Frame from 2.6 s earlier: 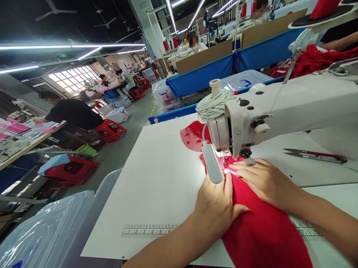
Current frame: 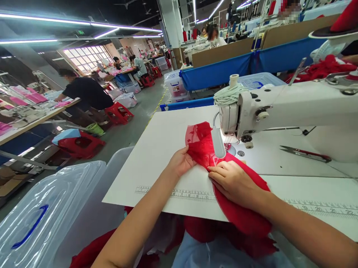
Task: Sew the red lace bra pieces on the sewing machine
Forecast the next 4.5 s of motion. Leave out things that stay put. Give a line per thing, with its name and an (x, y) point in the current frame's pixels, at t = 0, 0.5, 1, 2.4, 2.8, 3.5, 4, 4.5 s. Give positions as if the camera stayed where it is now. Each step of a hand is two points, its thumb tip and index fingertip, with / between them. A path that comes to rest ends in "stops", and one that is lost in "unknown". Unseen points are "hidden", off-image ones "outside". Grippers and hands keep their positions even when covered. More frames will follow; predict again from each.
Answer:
red lace bra piece: (221, 167) (224, 165) (235, 177) (233, 179) (233, 177) (232, 184) (226, 179) (235, 187)
left hand: (190, 146)/(196, 142) (194, 142)/(200, 137) (220, 149)/(218, 152) (216, 165)/(210, 158) (216, 152)/(213, 152) (210, 157)/(204, 159) (206, 122)/(205, 120) (199, 123)/(197, 121)
right hand: (215, 176)/(212, 180) (220, 173)/(217, 183) (231, 152)/(231, 158) (235, 158)/(227, 151) (231, 154)/(226, 148) (230, 156)/(225, 155) (229, 158)/(220, 158) (237, 157)/(233, 160)

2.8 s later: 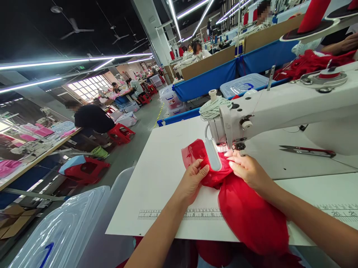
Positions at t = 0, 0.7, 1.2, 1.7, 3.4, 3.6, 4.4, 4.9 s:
red lace bra piece: (235, 190) (236, 196) (230, 190) (240, 200) (240, 195) (242, 199) (242, 208) (242, 206)
left hand: (211, 165)/(211, 165) (208, 170)/(204, 172) (201, 132)/(200, 130) (195, 134)/(193, 133) (231, 186)/(236, 189) (224, 199)/(226, 190) (243, 184)/(238, 189) (236, 179)/(236, 186)
right hand: (229, 164)/(224, 158) (229, 166)/(224, 165) (228, 169)/(219, 169) (237, 166)/(233, 169) (254, 187)/(237, 204) (250, 184)/(242, 181) (253, 198)/(248, 193) (252, 195)/(255, 203)

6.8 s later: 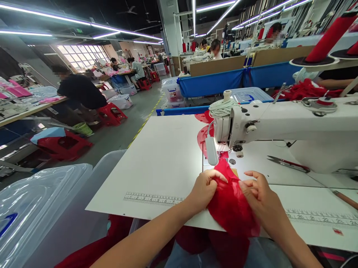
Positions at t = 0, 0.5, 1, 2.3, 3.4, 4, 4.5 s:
red lace bra piece: (229, 197) (231, 193) (223, 192) (230, 191) (228, 191) (227, 192) (228, 189)
left hand: (217, 182)/(224, 179) (210, 184)/(219, 176) (198, 178)/(207, 176) (223, 182)/(221, 166) (221, 177)/(220, 167) (219, 176)/(219, 165) (223, 181)/(220, 164)
right hand: (241, 183)/(243, 176) (254, 171)/(247, 172) (234, 185)/(219, 176) (238, 177)/(233, 181) (236, 178)/(232, 181) (237, 177)/(232, 180) (234, 175)/(225, 174)

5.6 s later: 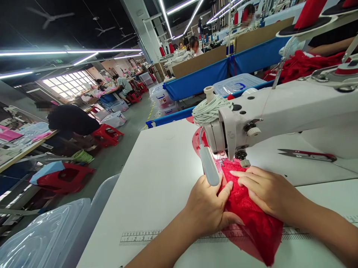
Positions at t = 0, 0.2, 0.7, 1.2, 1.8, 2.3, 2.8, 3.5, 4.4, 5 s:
red lace bra piece: (245, 205) (245, 204) (244, 202) (245, 201) (245, 197) (244, 197) (244, 195) (243, 194) (241, 191) (236, 181)
left hand: (249, 231)/(231, 184) (249, 225)/(230, 181) (247, 223)/(230, 193) (251, 230)/(233, 187) (251, 226)/(231, 181) (248, 223)/(230, 178) (250, 222)/(230, 177) (248, 222)/(230, 178) (241, 231)/(230, 191) (226, 187)/(227, 183)
right hand: (253, 186)/(239, 187) (251, 182)/(237, 183) (255, 194)/(240, 196) (254, 189)/(242, 193) (252, 182)/(241, 187) (251, 179)/(239, 183) (250, 177)/(234, 175) (250, 177)/(233, 174) (269, 201)/(247, 198) (252, 187)/(241, 185)

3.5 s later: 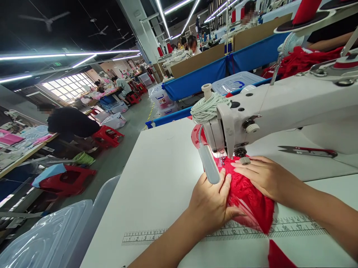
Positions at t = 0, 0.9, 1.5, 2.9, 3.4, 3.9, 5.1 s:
red lace bra piece: (244, 192) (241, 189) (237, 179) (244, 167) (243, 174) (240, 184) (234, 182)
left hand: (249, 219)/(230, 176) (242, 228)/(230, 189) (227, 185)/(228, 181) (225, 176)/(221, 178) (224, 178)/(222, 185) (232, 190)/(229, 182) (241, 207)/(225, 176)
right hand: (251, 174)/(234, 172) (270, 198)/(248, 195) (253, 184)/(242, 182) unknown

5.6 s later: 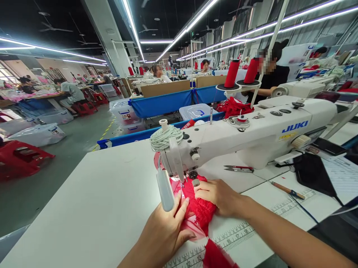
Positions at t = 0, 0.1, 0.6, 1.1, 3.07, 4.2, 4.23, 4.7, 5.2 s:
left hand: (195, 233)/(187, 201) (195, 233)/(188, 200) (198, 241)/(187, 204) (199, 241)/(188, 202) (201, 240)/(187, 202) (201, 238)/(187, 204) (201, 238)/(187, 204) (198, 235)/(186, 201) (198, 228)/(188, 207)

